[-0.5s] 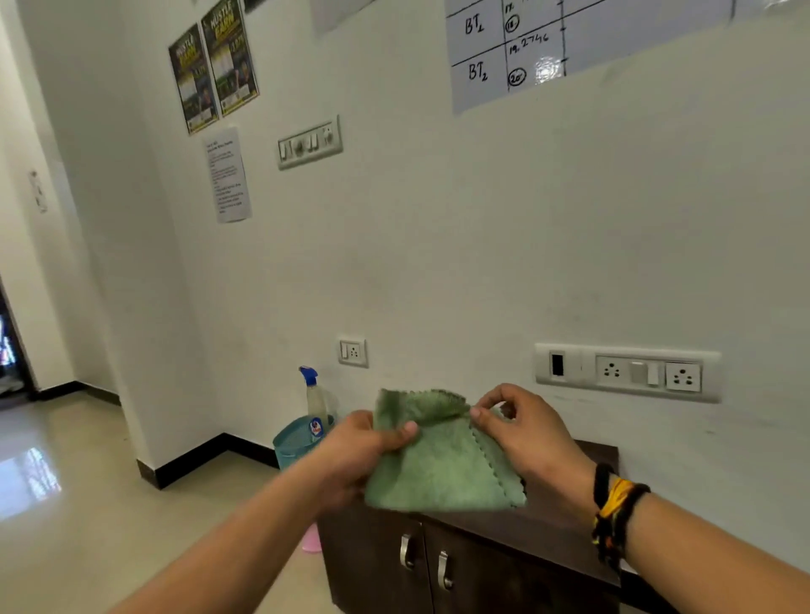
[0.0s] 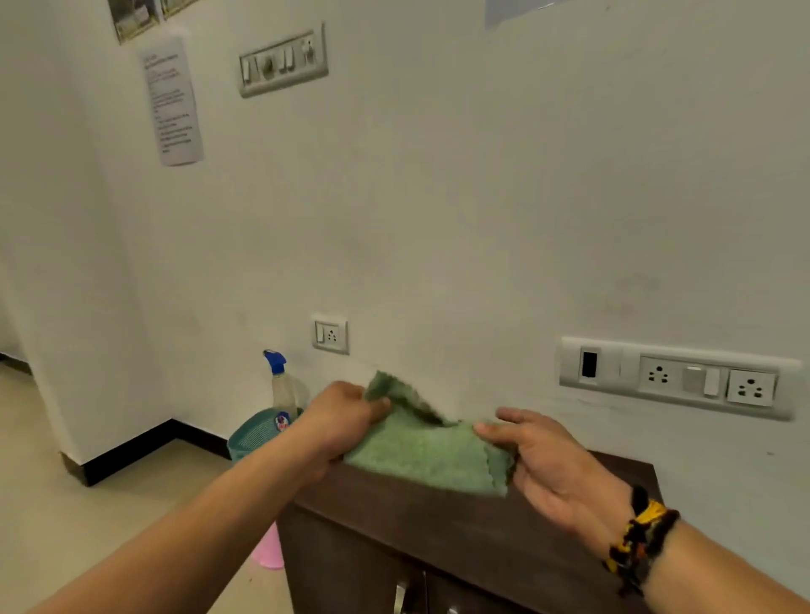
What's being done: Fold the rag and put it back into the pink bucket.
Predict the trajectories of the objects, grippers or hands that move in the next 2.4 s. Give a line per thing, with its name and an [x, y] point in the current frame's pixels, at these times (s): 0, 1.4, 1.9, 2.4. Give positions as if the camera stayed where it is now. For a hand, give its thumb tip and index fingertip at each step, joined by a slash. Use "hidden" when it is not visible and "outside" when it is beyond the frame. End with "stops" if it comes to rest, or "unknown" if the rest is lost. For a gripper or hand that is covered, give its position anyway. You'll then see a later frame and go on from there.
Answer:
green rag: [428, 446] [393, 395] [327, 391] [277, 399]
left hand: [387, 405]/[384, 423] [364, 380]/[364, 383] [315, 334]/[330, 345] [270, 376]/[274, 382]
right hand: [475, 436]/[480, 427] [383, 367]/[400, 337] [316, 369]/[333, 352] [296, 386]/[307, 376]

